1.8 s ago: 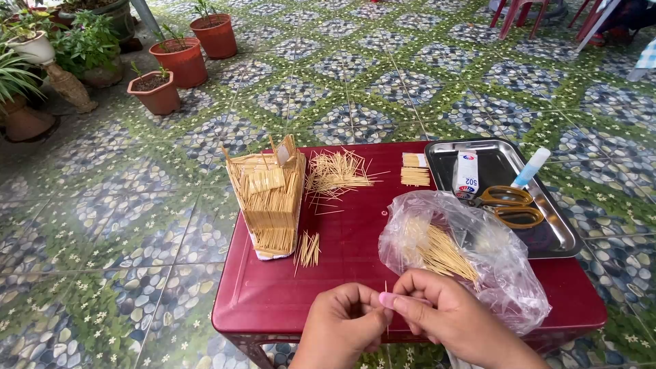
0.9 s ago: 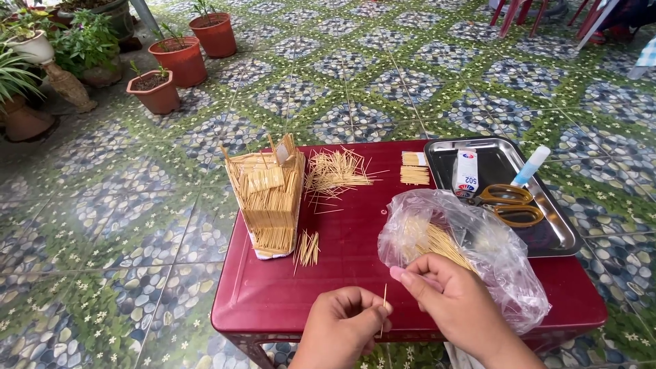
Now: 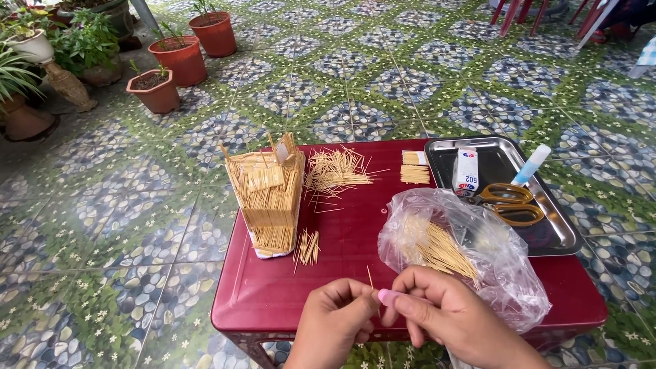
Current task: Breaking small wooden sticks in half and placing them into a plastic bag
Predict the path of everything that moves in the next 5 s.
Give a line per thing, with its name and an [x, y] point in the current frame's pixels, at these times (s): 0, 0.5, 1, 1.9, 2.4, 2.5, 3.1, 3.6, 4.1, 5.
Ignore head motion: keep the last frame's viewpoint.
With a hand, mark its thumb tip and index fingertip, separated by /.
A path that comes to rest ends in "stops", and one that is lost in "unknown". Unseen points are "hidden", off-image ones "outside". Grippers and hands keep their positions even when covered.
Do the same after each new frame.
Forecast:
small pink cutting tool: [390, 297] [397, 272] [406, 294] [411, 297] [410, 300] [410, 300] [409, 301] [408, 303] [408, 302] [419, 288]
thin wooden toothpick: [374, 291] [384, 301] [384, 303] [380, 296] [384, 293] [384, 293] [382, 296] [383, 298] [382, 297] [362, 273]
left hand: [380, 292]/[378, 303] [390, 306]/[387, 315] [390, 301]/[388, 317] [378, 295]/[390, 303] [387, 300]/[388, 308] [386, 300]/[386, 309] [384, 301]/[384, 311] [384, 308]/[383, 312] [384, 299]/[382, 310] [364, 276]/[362, 274]
right hand: [389, 300]/[391, 308] [395, 274]/[399, 290] [388, 296]/[394, 307] [386, 336]/[381, 256] [388, 327]/[381, 269] [387, 328]/[381, 269] [388, 334]/[381, 271] [388, 332]/[381, 272] [388, 333]/[383, 269] [383, 293]/[383, 294]

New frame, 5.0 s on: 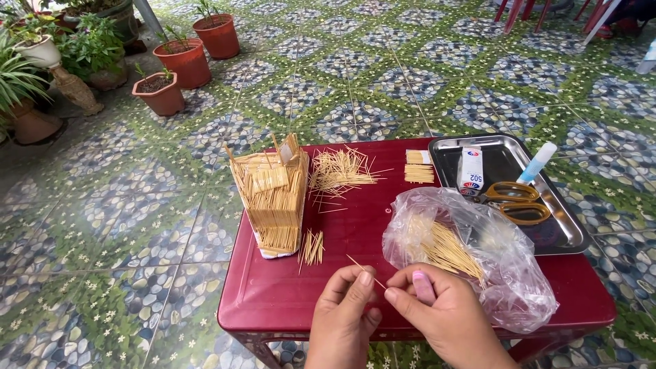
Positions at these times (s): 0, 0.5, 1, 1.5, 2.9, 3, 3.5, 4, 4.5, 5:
left hand: [369, 275]/[366, 273] [376, 277]/[375, 276] [362, 281]/[368, 275] [339, 283]/[349, 271] [382, 282]/[381, 281] stops
right hand: [388, 292]/[387, 293] [387, 291]/[386, 294] [394, 288]/[393, 296] [399, 283]/[399, 295] [396, 285]/[396, 295] [395, 285]/[396, 295] [395, 286]/[396, 297] [395, 287]/[395, 297] [391, 294]/[394, 299] [391, 298]/[392, 300]

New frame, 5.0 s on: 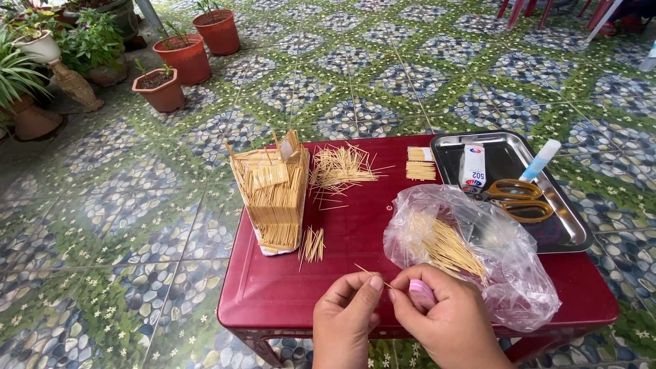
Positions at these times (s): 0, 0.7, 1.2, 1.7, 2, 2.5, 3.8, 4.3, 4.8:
thin wooden toothpick: [375, 277] [373, 277] [373, 278] [374, 278] [374, 277] [374, 278] [386, 294] [391, 298] [391, 298]
left hand: [380, 280]/[377, 279] [377, 279]/[377, 281] [378, 278]/[378, 282] [378, 278]/[378, 282] [378, 278]/[378, 282] [378, 278]/[378, 281] [389, 292]/[387, 300] [391, 298]/[391, 306] [393, 297]/[391, 306]
right hand: [392, 296]/[393, 297] [393, 289]/[394, 305] [393, 288]/[391, 300] [395, 286]/[393, 299] [393, 290]/[391, 298] [391, 290]/[391, 297] [392, 332]/[387, 259] [395, 333]/[387, 272] [394, 331]/[388, 269]

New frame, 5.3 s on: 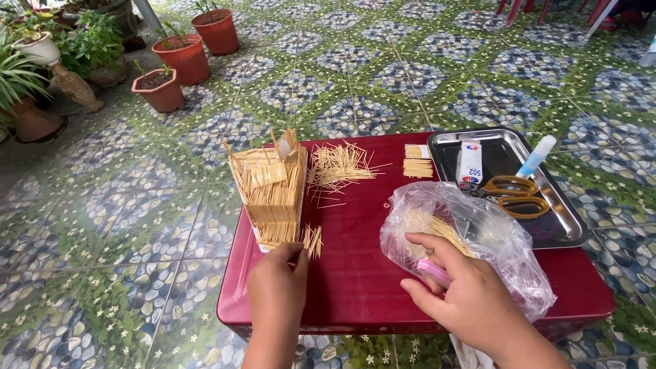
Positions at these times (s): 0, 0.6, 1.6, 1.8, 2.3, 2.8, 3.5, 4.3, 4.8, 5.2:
small pink cutting tool: [434, 272] [472, 250] [477, 242] [467, 247] [425, 270] [414, 284] [413, 287] [421, 284] [414, 292] [416, 289]
thin wooden toothpick: hidden hidden hidden hidden [394, 279] [396, 288] [395, 290] [392, 290] [395, 298] [397, 300]
left hand: [303, 254]/[303, 249] [366, 273]/[371, 263] [374, 278]/[385, 274] [382, 282]/[391, 276] [398, 292]/[394, 284] [399, 297]/[397, 298] [394, 292]/[400, 302] [383, 293]/[386, 296] [402, 296]/[397, 308] [400, 298]/[399, 311]
right hand: [408, 286]/[407, 243] [465, 251]/[462, 254] [460, 239]/[477, 266] [443, 247]/[442, 264] [401, 276]/[394, 272] [400, 286]/[401, 293] [396, 288]/[404, 297] [409, 287]/[398, 291] [398, 291]/[408, 306] [398, 289]/[402, 303]

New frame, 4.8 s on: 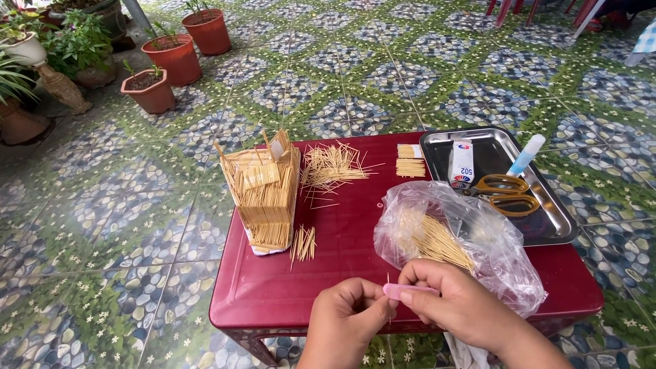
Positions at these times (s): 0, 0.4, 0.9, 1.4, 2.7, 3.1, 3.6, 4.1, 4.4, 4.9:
small pink cutting tool: [408, 291] [410, 288] [406, 272] [422, 273] [411, 288] stops
thin wooden toothpick: [388, 298] [391, 300] [389, 296] [382, 294] [384, 292] stops
left hand: [396, 296]/[391, 307] [394, 298]/[393, 311] [392, 294]/[397, 305] [384, 290]/[390, 298] stops
right hand: [392, 291]/[402, 305] [392, 289]/[396, 303] [401, 272]/[412, 289] [407, 295]/[398, 271] [388, 323]/[381, 271] [389, 321]/[380, 271] [389, 320]/[379, 268] [389, 318]/[378, 261] [387, 319]/[378, 265] [387, 323]/[378, 262]

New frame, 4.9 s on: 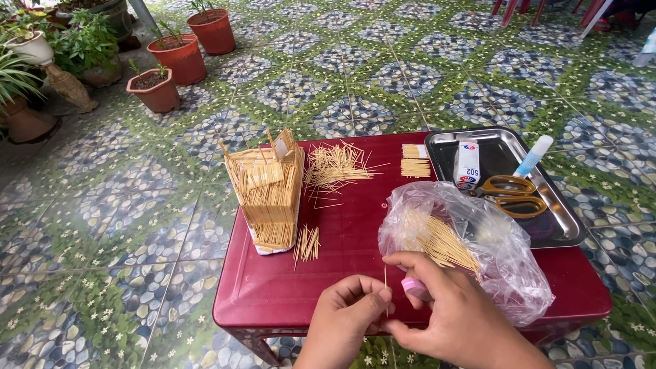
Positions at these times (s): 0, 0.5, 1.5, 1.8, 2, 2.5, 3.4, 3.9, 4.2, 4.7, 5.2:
small pink cutting tool: [415, 288] [415, 287] [424, 277] [422, 280] [423, 279] [419, 288] [414, 292] stops
right hand: [391, 324]/[383, 262] [393, 321]/[384, 266] [406, 290]/[397, 254] [405, 293]/[395, 258] [405, 293]/[395, 256] [390, 322]/[384, 257] [392, 325]/[382, 266] stops

